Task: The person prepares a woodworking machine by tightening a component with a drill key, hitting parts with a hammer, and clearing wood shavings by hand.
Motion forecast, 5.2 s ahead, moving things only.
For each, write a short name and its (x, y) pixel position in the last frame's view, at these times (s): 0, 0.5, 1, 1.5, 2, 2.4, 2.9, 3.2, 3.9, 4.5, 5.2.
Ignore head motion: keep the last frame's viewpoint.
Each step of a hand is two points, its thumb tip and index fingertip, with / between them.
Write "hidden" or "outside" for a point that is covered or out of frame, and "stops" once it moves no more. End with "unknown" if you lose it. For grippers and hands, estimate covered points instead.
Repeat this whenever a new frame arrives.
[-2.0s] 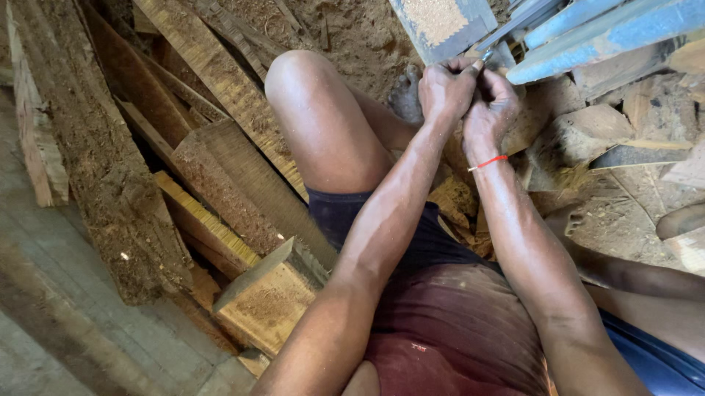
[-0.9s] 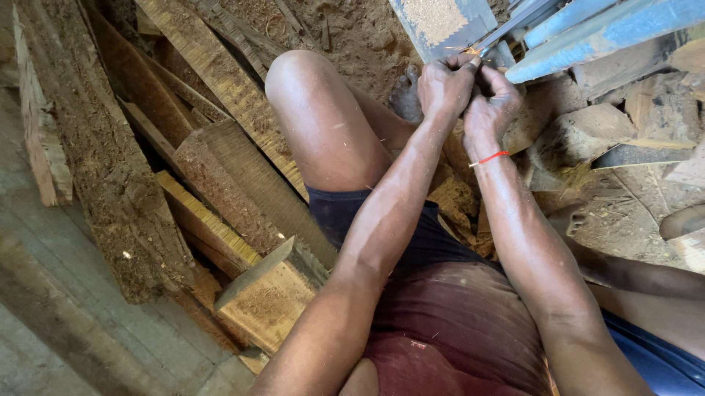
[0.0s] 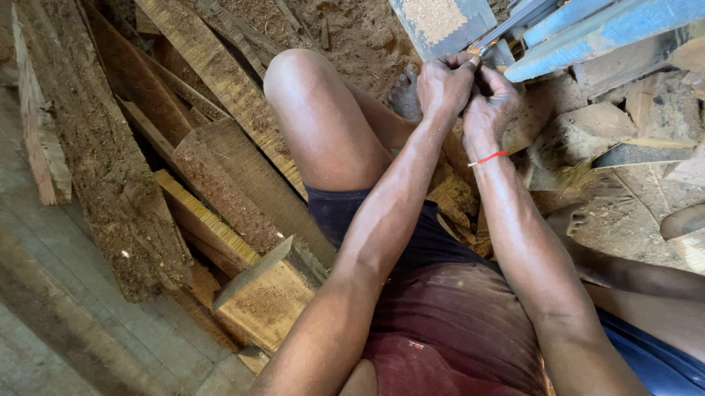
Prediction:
steel drill bit: (479, 55) (479, 55) (477, 57) (487, 115) (519, 168) (615, 164) outside outside outside outside outside
left hand: (472, 59)/(470, 58) (471, 59)/(468, 57) (471, 61)/(469, 61) (482, 119)/(495, 89) (525, 149)/(540, 123) (593, 166)/(590, 152) outside outside outside (523, 81)/(510, 20) outside
right hand: (467, 76)/(471, 63) (467, 74)/(469, 64) (467, 80)/(468, 65) (482, 135)/(484, 110) (513, 164)/(513, 150) (618, 160)/(625, 144) outside outside outside outside outside

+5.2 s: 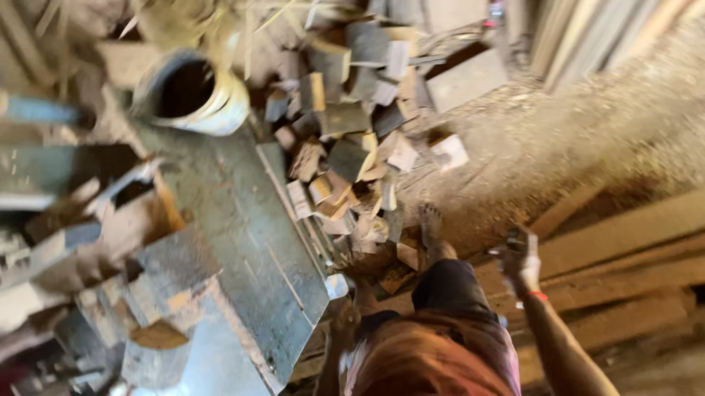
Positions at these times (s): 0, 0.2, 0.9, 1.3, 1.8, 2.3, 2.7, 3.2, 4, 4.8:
steel drill bit: (511, 242) (573, 303) (610, 322) (680, 311) outside outside hidden hidden hidden hidden
left hand: (360, 308)/(353, 295) (362, 274)/(353, 259) (388, 230)/(380, 216) (489, 134)/(475, 120) outside outside outside outside unknown
right hand: (515, 240)/(515, 228) (551, 304)/(574, 287) (590, 326)/(622, 313) (687, 297)/(679, 290) outside outside outside outside unknown

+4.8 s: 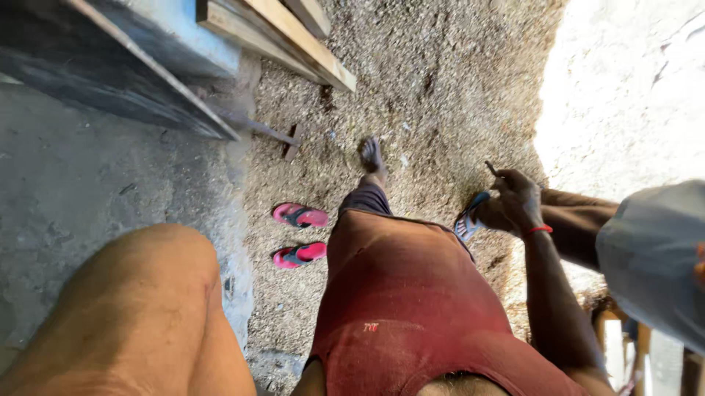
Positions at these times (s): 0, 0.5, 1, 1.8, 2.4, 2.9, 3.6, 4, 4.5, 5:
steel drill bit: (493, 172) outside outside outside outside outside outside outside outside outside
right hand: (499, 182)/(498, 175) (486, 55)/(483, 53) outside outside outside outside outside outside outside outside

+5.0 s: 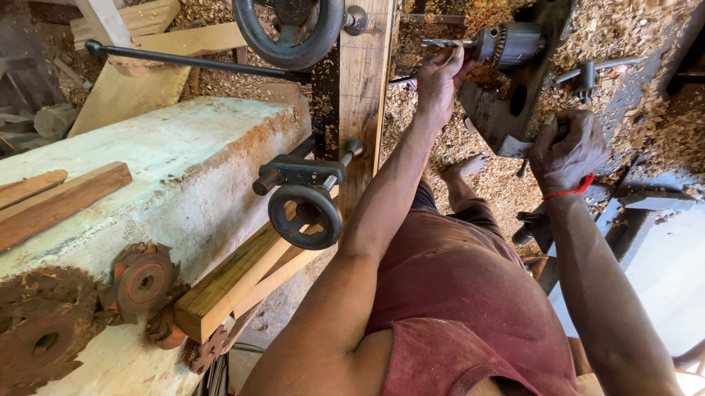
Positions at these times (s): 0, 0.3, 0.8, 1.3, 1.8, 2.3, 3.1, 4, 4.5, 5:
metal drill chuck: (508, 45) (508, 45) (508, 45) (500, 46) (502, 46) (501, 47) (501, 43) (495, 44) (504, 42) (496, 37)
left hand: (460, 52)/(464, 48) (462, 55)/(463, 49) (465, 77)/(464, 71) (469, 48)/(486, 19) (476, 34)/(483, 28) (470, 44)/(484, 31) (469, 46)/(486, 21) (466, 52)/(482, 24) (472, 31)/(483, 27) (466, 42)/(482, 11)
right hand: (557, 122)/(559, 125) (559, 121)/(560, 126) (553, 125)/(556, 131) (519, 61)/(515, 20) (520, 61)/(532, 34) (507, 71)/(523, 22) (512, 62)/(525, 36) (499, 64)/(520, 22) (526, 151)/(551, 136) (613, 274)/(626, 269)

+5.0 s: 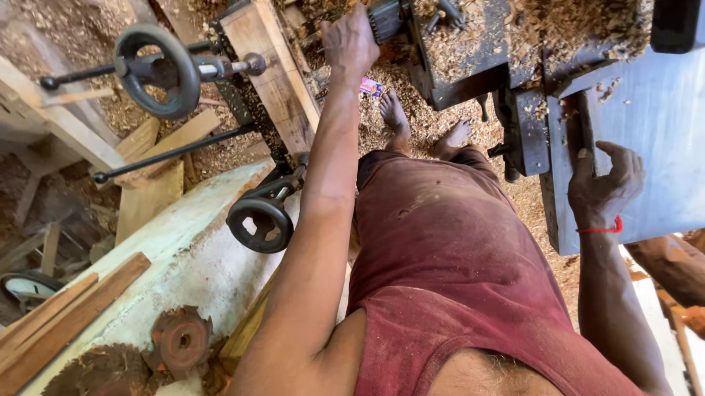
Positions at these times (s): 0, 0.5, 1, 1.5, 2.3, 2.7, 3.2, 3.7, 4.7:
steel drill bit: (312, 40) (312, 40) (312, 40) (312, 40) (336, 47) (337, 46) (336, 47) (334, 47) (308, 53)
T-handled chuck key: (447, 11) (447, 11) (447, 11) (447, 11) (445, 7) (442, 12) (454, 22) (405, 35) (385, 68)
left hand: (361, 37)/(359, 9) (371, 62)/(354, 17) (371, 62)/(359, 30) (375, 72)/(359, 40) (359, 22)/(373, 46) (364, 23)/(375, 43) (371, 32)/(376, 31) (370, 32)/(373, 35) (374, 75)/(386, 68)
right hand: (588, 165)/(594, 154) (589, 166)/(602, 158) (589, 161)/(604, 158) (599, 156)/(608, 146) (454, 23)/(446, 4) (457, 24)/(449, 12) (461, 23)/outside (412, 37)/(423, 17) (395, 70)/(389, 62)

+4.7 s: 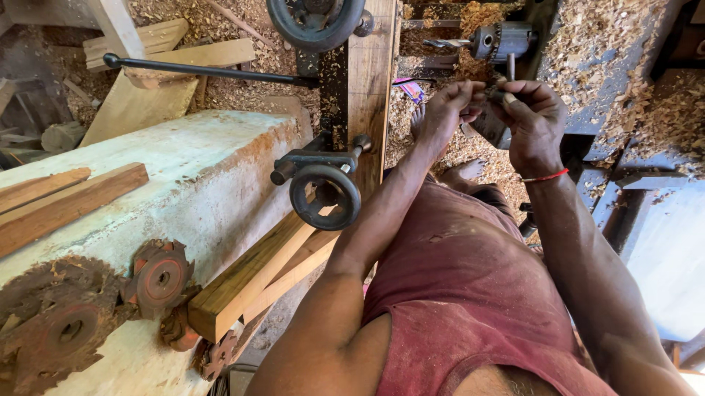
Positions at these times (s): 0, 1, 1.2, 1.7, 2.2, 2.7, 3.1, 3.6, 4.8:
T-handled chuck key: (504, 90) (508, 51) (508, 41) (502, 37) (504, 30) (505, 29) (501, 28) (500, 35) (509, 32)
left hand: (471, 88)/(482, 86) (491, 71)/(484, 48) (495, 62)/(484, 41) (488, 53)/(483, 43) (484, 49)/(488, 29) (482, 46)/(490, 22) (484, 50)/(490, 23) (488, 49)/(495, 26) (490, 55)/(500, 31)
right hand: (509, 97)/(509, 86) (506, 52)/(509, 42) (505, 37)/(506, 35) (509, 27)/(511, 31) (501, 21)/(513, 27) (539, 19)/(537, 18) (527, 21)/(513, 22) (527, 28)/(509, 23) (529, 34)/(521, 25)

